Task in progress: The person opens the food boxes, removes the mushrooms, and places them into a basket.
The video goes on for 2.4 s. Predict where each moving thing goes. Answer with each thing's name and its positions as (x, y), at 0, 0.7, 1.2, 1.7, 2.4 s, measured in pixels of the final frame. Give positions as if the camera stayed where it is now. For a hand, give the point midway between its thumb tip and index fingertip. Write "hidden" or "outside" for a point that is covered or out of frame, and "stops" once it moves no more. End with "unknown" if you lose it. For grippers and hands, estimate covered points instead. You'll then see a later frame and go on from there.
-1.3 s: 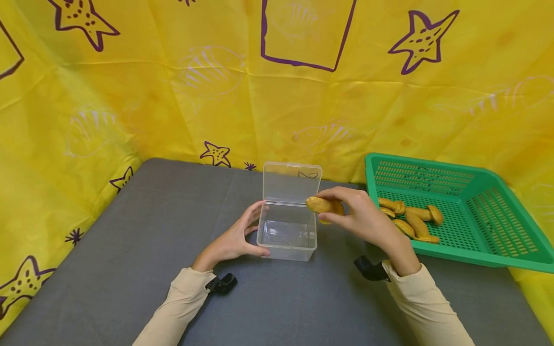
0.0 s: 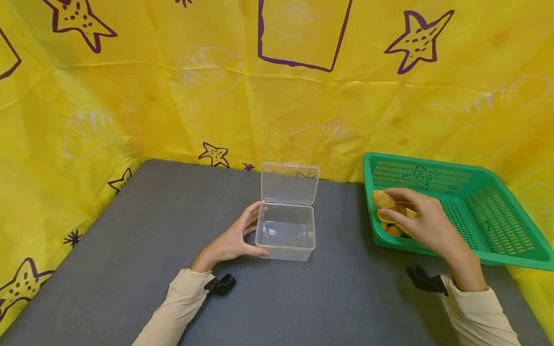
yellow-brown mushroom: (387, 202) (417, 210) (426, 216) (425, 220) (424, 221)
right hand: (380, 204) (412, 212) (422, 217) (420, 220) (418, 216)

